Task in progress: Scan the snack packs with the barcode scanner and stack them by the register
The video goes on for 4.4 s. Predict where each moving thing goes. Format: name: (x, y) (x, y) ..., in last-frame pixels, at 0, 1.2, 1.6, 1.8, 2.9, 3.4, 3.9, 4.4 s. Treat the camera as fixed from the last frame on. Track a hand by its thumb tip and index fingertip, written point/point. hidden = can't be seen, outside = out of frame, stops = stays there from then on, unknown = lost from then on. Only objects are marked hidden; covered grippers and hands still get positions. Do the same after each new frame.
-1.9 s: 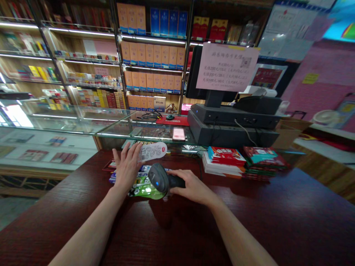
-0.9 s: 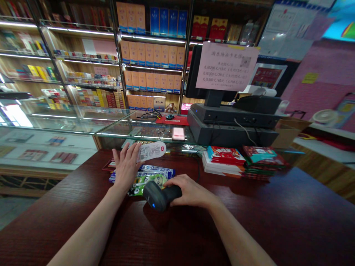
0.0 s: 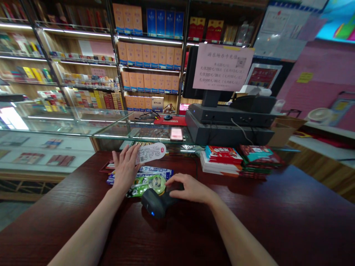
pink and blue snack pack with yellow duck: (150, 153) (162, 158) (161, 159) (162, 159) (168, 156) stops
left hand: (140, 161)/(140, 145) (149, 165)/(149, 149) (148, 167)/(149, 149) (150, 168)/(149, 149) (151, 160)/(150, 159) (155, 165)/(153, 156) (153, 165)/(155, 151) (153, 166)/(159, 154)
right hand: (171, 195)/(166, 187) (177, 169)/(177, 155) (175, 170)/(175, 156) (176, 171)/(175, 157) (180, 162)/(183, 157) (180, 165)/(185, 154) stops

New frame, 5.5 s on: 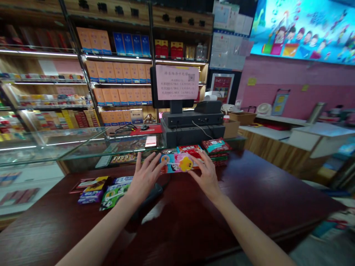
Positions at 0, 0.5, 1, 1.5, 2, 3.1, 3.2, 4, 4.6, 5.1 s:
pink and blue snack pack with yellow duck: (176, 163) (201, 171) (215, 180) (225, 184) (225, 185) (225, 185) (225, 185) (222, 188) stops
left hand: (157, 171)/(167, 162) (185, 179)/(192, 171) (205, 192)/(207, 179) (215, 194)/(216, 182) (217, 194)/(216, 183) (217, 194)/(216, 183) (216, 194)/(215, 184) (209, 197)/(207, 180) (180, 187)/(181, 173) (150, 178)/(152, 169)
right hand: (190, 169)/(190, 156) (216, 177)/(214, 164) (230, 186)/(227, 174) (237, 190)/(234, 179) (237, 189)/(234, 178) (237, 190)/(233, 178) (237, 190)/(232, 178) (231, 187)/(226, 175) (204, 187)/(197, 174) (176, 184)/(171, 173)

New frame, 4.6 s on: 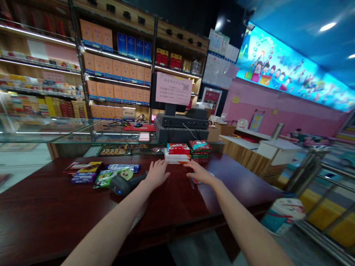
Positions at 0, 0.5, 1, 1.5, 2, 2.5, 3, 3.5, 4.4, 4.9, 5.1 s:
green panda snack pack: (113, 177) (113, 177) (113, 177) (113, 177) (118, 175) (121, 167) (125, 164) (125, 162) (126, 159) stops
left hand: (168, 173)/(170, 163) (142, 164)/(144, 157) (119, 165)/(122, 161) (116, 171)/(119, 166) (118, 170)/(124, 167) (119, 166)/(124, 159) (118, 173)/(121, 156) (118, 169)/(120, 154) (119, 167)/(119, 155) (112, 159)/(116, 154) (112, 159)/(115, 153)
right hand: (187, 176)/(183, 166) (164, 172)/(160, 163) (144, 171)/(139, 165) (128, 177)/(126, 168) (124, 181)/(123, 169) (127, 172)/(126, 160) (133, 169)/(132, 156) (135, 168)/(134, 152) (135, 166)/(136, 153) (138, 155)/(137, 154) (139, 154)/(137, 154)

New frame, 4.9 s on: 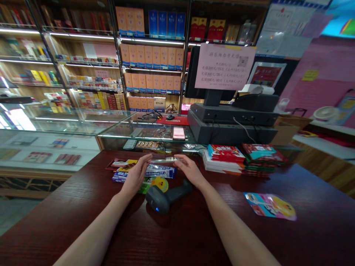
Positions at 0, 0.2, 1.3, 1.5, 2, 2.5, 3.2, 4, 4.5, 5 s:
black handheld barcode scanner: (166, 197) (166, 197) (166, 197) (166, 197) (166, 197) (166, 197) (166, 199) (168, 190) (169, 189) (166, 198)
green panda snack pack: (163, 160) (163, 162) (164, 161) (163, 162) (162, 162) (160, 161) (159, 159) (156, 158) stops
left hand: (148, 163)/(151, 156) (147, 163)/(150, 155) (153, 173)/(150, 152) (152, 172)/(150, 153) (151, 171)/(152, 155) (149, 167)/(150, 152) (146, 165)/(148, 151) (145, 165)/(145, 150) stops
right hand: (175, 161)/(174, 158) (177, 159)/(174, 158) (177, 158)/(175, 163) (176, 159)/(175, 163) (175, 160)/(173, 164) (177, 164)/(174, 162) (175, 214)/(168, 186) (175, 199)/(169, 181) (176, 197)/(172, 181) (174, 206)/(167, 188)

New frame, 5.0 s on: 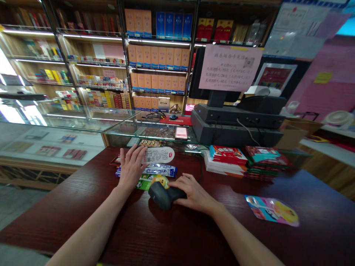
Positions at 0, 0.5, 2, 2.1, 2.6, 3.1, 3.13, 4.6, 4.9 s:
green panda snack pack: (158, 155) (158, 155) (168, 160) (169, 160) (168, 161) (168, 161) (168, 161) (174, 164) (174, 164)
left hand: (146, 162)/(146, 147) (148, 162)/(147, 147) (157, 168)/(156, 151) (158, 168)/(157, 151) (154, 164)/(155, 151) (153, 162)/(152, 153) (153, 162)/(152, 154) (155, 167)/(158, 166) (156, 166)/(158, 165)
right hand: (173, 203)/(167, 185) (174, 204)/(167, 183) (182, 169)/(182, 156) (182, 169)/(182, 156) (183, 169)/(182, 157) (183, 169)/(181, 159) (183, 169)/(181, 159) (183, 174)/(185, 157) (184, 173)/(186, 158)

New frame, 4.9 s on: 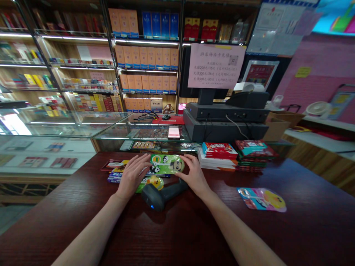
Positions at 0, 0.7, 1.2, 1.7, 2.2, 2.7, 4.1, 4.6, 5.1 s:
green panda snack pack: (167, 164) (168, 162) (169, 160) (177, 162) (190, 161) (207, 169) (255, 190) (261, 195) (263, 198)
left hand: (149, 168)/(151, 167) (149, 170)/(153, 167) (151, 171)/(153, 166) (159, 171)/(161, 167) (171, 169)/(175, 167) (189, 178)/(194, 175) (241, 201)/(246, 196) (247, 206)/(251, 200) (247, 208)/(250, 201)
right hand: (178, 172)/(179, 157) (179, 169)/(180, 154) (179, 167)/(181, 153) (188, 169)/(190, 154) (199, 170)/(203, 155) (217, 177)/(220, 162) (268, 200)/(263, 180) (276, 206)/(268, 186) (278, 208)/(269, 188)

